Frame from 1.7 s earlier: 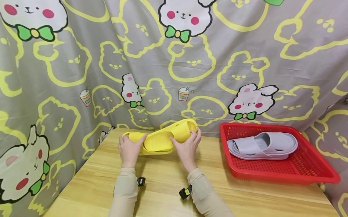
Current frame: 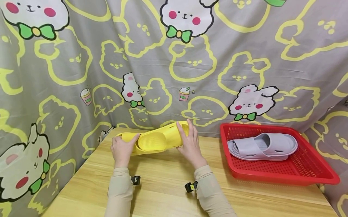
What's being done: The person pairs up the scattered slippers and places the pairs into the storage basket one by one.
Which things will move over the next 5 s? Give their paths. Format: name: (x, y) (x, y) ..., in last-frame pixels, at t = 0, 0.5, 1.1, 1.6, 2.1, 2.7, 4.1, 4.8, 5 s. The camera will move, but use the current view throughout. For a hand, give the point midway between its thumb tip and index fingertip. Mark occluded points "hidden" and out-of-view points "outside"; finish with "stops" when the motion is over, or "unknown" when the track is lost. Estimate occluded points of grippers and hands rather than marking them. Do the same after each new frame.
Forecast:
right hand: (177, 137) (175, 139) (174, 139) (172, 139) (172, 139) (172, 140) stops

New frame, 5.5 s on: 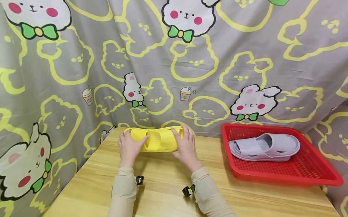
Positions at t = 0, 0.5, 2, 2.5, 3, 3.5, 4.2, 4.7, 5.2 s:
yellow slipper: (144, 140) (146, 140) (152, 143) (154, 144) (155, 144) (154, 145) (154, 143) (155, 141) (155, 138)
yellow slipper: (163, 139) (164, 138) (169, 139) (171, 140) (171, 140) (170, 141) (170, 139) (171, 137) (172, 134)
left hand: (138, 134) (141, 133) (146, 143) (148, 145) (149, 146) (147, 146) (147, 143) (147, 141) (147, 138)
right hand: (173, 141) (175, 141) (182, 140) (184, 139) (183, 140) (181, 141) (182, 140) (183, 139) (185, 137)

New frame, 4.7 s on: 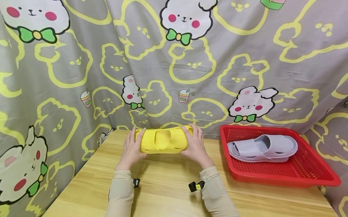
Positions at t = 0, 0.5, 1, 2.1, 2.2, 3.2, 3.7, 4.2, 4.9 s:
yellow slipper: (153, 143) (154, 140) (156, 138) (164, 135) (164, 135) (172, 135) (178, 134) (186, 134) (199, 131)
yellow slipper: (170, 139) (171, 136) (174, 135) (182, 131) (182, 132) (191, 131) (198, 131) (207, 131) (221, 129)
left hand: (146, 143) (146, 140) (145, 139) (142, 133) (143, 133) (144, 133) (145, 133) (149, 133) (162, 136)
right hand: (182, 141) (183, 139) (186, 138) (194, 134) (195, 134) (204, 134) (211, 134) (221, 134) (236, 132)

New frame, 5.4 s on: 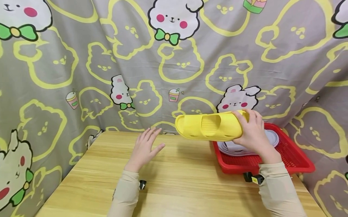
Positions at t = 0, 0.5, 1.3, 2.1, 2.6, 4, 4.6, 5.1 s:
yellow slipper: (198, 128) (207, 127) (223, 126) (235, 130) (241, 133) (244, 145) (244, 149) (243, 153)
yellow slipper: (219, 125) (228, 123) (246, 123) (259, 126) (264, 130) (266, 140) (266, 144) (263, 148)
left hand: (163, 137) (170, 140) (183, 144) unknown
right hand: (234, 127) (245, 126) (264, 126) (277, 129) (282, 131) (286, 140) (285, 144) (282, 147)

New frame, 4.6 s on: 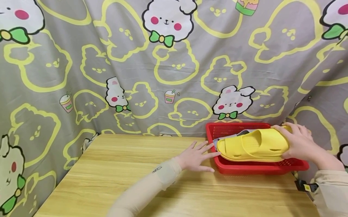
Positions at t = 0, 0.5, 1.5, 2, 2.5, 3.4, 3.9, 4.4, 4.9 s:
yellow slipper: (240, 148) (238, 153) (237, 154) (237, 155) (237, 154) (238, 155) stops
yellow slipper: (260, 143) (258, 147) (257, 151) (257, 151) (257, 151) (258, 152) (258, 153) stops
right hand: (279, 143) (276, 146) (268, 147) (265, 145) (264, 142) (264, 143) (266, 145) (267, 147) (267, 149)

